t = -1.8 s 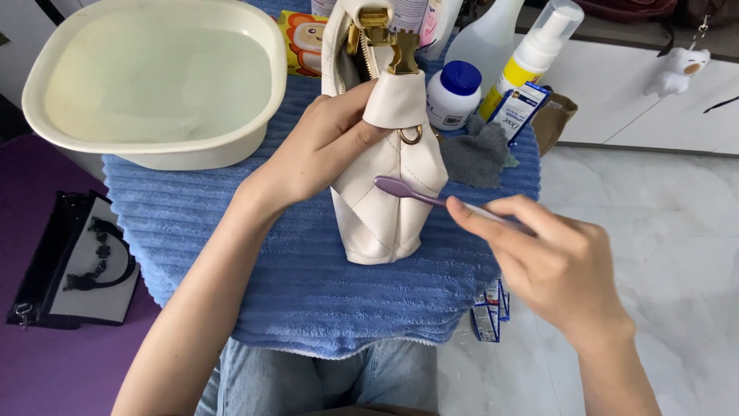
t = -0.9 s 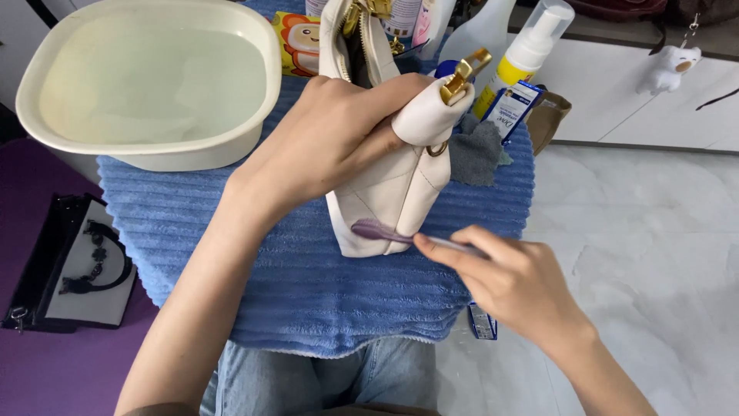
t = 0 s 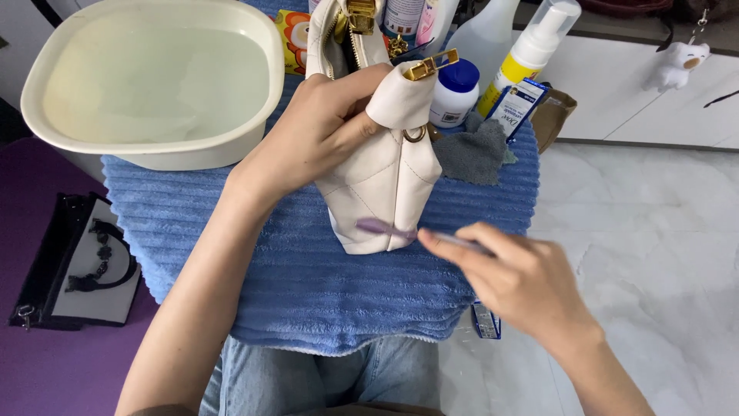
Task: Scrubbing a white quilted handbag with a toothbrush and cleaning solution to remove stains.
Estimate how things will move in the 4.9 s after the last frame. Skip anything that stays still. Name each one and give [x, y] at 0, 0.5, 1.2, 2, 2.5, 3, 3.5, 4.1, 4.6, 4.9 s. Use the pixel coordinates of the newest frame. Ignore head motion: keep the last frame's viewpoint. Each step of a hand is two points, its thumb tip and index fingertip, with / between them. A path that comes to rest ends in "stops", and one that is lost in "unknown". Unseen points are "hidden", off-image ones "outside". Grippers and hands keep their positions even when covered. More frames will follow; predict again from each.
purple toothbrush: [430, 237] [444, 228] [424, 243] [425, 244] [460, 202] [449, 249] [448, 239] [437, 219] [429, 234] [419, 258]
left hand: [396, 103]/[399, 117] [382, 93]/[371, 116] [373, 91]/[372, 109] [368, 93]/[375, 107] [360, 85]/[364, 107] [362, 93]/[376, 104] [363, 92]/[375, 106] [362, 89]/[373, 106] [364, 87]/[371, 107] [365, 93]/[377, 109]
right hand: [463, 247]/[425, 238] [472, 242]/[442, 232] [451, 271]/[427, 244] [450, 274]/[426, 245] [483, 206]/[459, 203] [479, 248]/[447, 247] [474, 239]/[443, 236] [464, 224]/[434, 218] [460, 236]/[426, 234] [456, 262]/[418, 257]

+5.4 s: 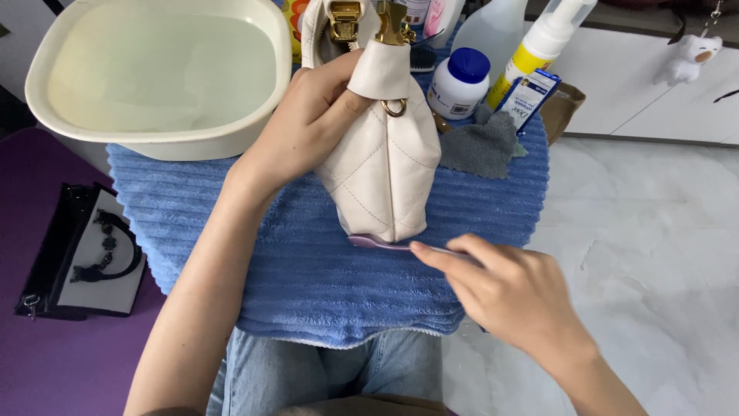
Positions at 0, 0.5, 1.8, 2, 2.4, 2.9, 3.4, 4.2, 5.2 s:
white quilted handbag: [376, 135] [377, 134] [378, 135] [378, 136] [377, 136] [376, 134] [372, 135] [320, 128] [316, 130]
purple toothbrush: [420, 248] [421, 244] [448, 199] [442, 191] [472, 194] [461, 232] [465, 236] [428, 224] [401, 215]
left hand: [377, 81]/[388, 94] [378, 80]/[389, 99] [381, 86]/[391, 105] [381, 83]/[381, 104] [375, 79]/[374, 105] [374, 78]/[382, 97] [372, 80]/[384, 92] [309, 161]/[251, 117] [281, 172]/[214, 124]
right hand: [458, 260]/[419, 251] [458, 247]/[421, 243] [484, 205]/[447, 205] [471, 202]/[443, 196] [502, 202]/[475, 199] [478, 236]/[459, 234] [483, 238]/[462, 234] [440, 239]/[423, 219] [426, 232]/[404, 210]

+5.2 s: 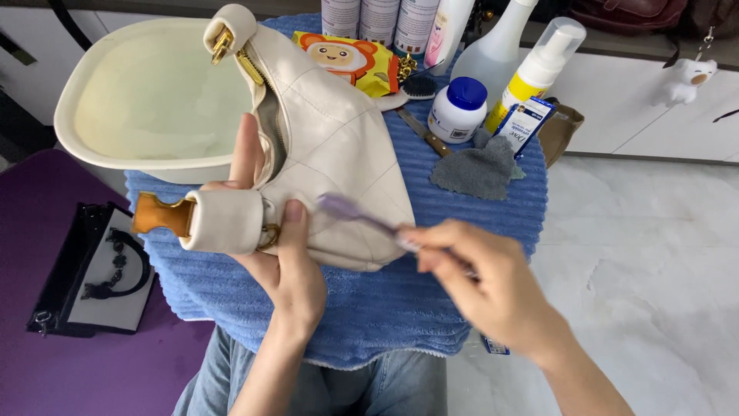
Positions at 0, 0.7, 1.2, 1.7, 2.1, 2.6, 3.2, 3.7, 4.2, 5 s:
white quilted handbag: [326, 162] [329, 168] [334, 169] [389, 153] [403, 157] [398, 161] [397, 162] [392, 157] [386, 160] [382, 161]
purple toothbrush: [404, 239] [418, 179] [436, 207] [519, 172] [463, 224] [452, 223] [456, 189] [453, 191] [446, 204] [449, 232]
left hand: [293, 200]/[234, 157] [312, 220]/[257, 186] [337, 210]/[308, 179] [421, 201]/[395, 129] [407, 199]/[415, 156] [380, 174]/[403, 136] [379, 177]/[398, 135] [369, 175]/[385, 128] [360, 176]/[373, 130] [367, 181]/[387, 132]
right hand: [429, 256]/[407, 235] [433, 189]/[416, 176] [447, 215]/[431, 211] [536, 192]/[517, 161] [478, 249]/[469, 216] [474, 250]/[459, 214] [477, 225]/[461, 185] [470, 224]/[455, 186] [456, 236]/[451, 196] [467, 265]/[463, 212]

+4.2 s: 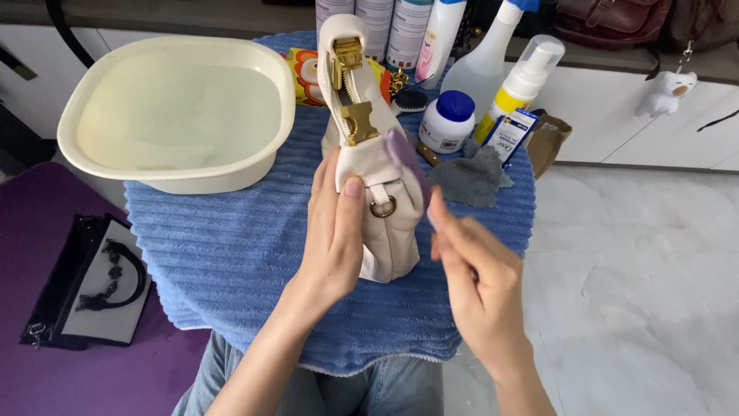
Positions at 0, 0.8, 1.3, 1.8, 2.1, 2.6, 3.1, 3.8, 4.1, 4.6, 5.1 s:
purple toothbrush: [431, 208] [436, 236] [440, 236] [429, 240] [439, 246] [428, 238] [424, 246] [438, 256] [436, 229] [436, 236] [437, 257]
left hand: [348, 182]/[361, 140] [355, 187]/[374, 141] [359, 182]/[383, 140] [365, 185]/[381, 138] [356, 185]/[363, 139] [358, 184]/[368, 136] [351, 179]/[364, 135] [358, 177]/[370, 135] [367, 179]/[385, 143] [363, 177]/[384, 149] [364, 175]/[385, 149]
right hand: [442, 238]/[435, 200] [453, 267]/[449, 216] [457, 263]/[449, 214] [443, 271]/[436, 223] [450, 274]/[446, 238] [436, 267]/[438, 228] [433, 276]/[430, 238] [446, 283]/[445, 245] [445, 256]/[445, 216] [446, 263]/[445, 223] [444, 282]/[442, 245]

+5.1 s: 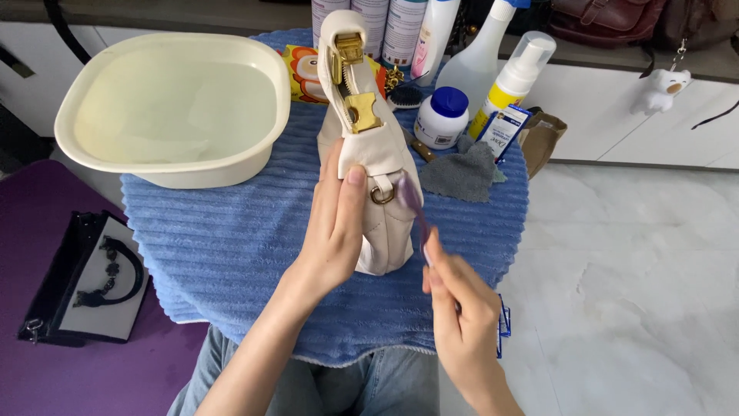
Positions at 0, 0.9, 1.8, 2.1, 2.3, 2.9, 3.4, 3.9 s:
purple toothbrush: [428, 248] [419, 265] [435, 216] [456, 197] [443, 207] [418, 217] [442, 202] [429, 206]
left hand: [355, 166]/[377, 142] [334, 159]/[331, 109] [401, 172]/[405, 170] [409, 178]/[407, 133] [397, 174]/[409, 168] [379, 171]/[400, 153] [375, 174]/[386, 137] [369, 178]/[383, 147]
right hand: [436, 273]/[434, 237] [439, 291]/[420, 260] [469, 238]/[437, 211] [492, 222]/[457, 192] [484, 234]/[448, 203] [449, 236]/[419, 211] [454, 225]/[445, 191] [442, 230]/[431, 191]

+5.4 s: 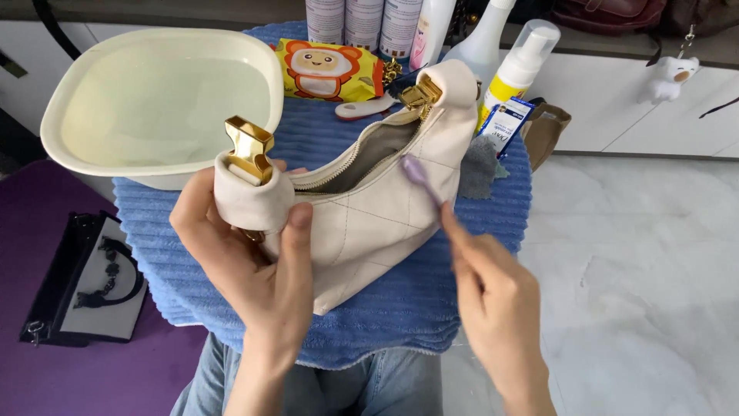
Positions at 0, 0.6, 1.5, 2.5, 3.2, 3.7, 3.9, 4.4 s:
white quilted handbag: [358, 206] [346, 208] [364, 214] [358, 218] [360, 210] [367, 197] [384, 188] [382, 174]
purple toothbrush: [446, 220] [432, 232] [319, 255] [330, 285] [331, 265] [328, 247] [347, 223] [332, 201]
left hand: [301, 204]/[226, 174] [259, 232]/[212, 184] [255, 252]/[247, 202] [234, 250]/[283, 232] [230, 223]/[235, 210] [233, 208]/[235, 175] [255, 170]/[248, 125] [238, 141]/[262, 102]
right hand: [465, 253]/[444, 209] [448, 264]/[432, 221] [344, 293]/[322, 236] [352, 328]/[336, 269] [352, 311]/[340, 254] [353, 292]/[341, 237] [365, 271]/[359, 213] [350, 240]/[341, 182]

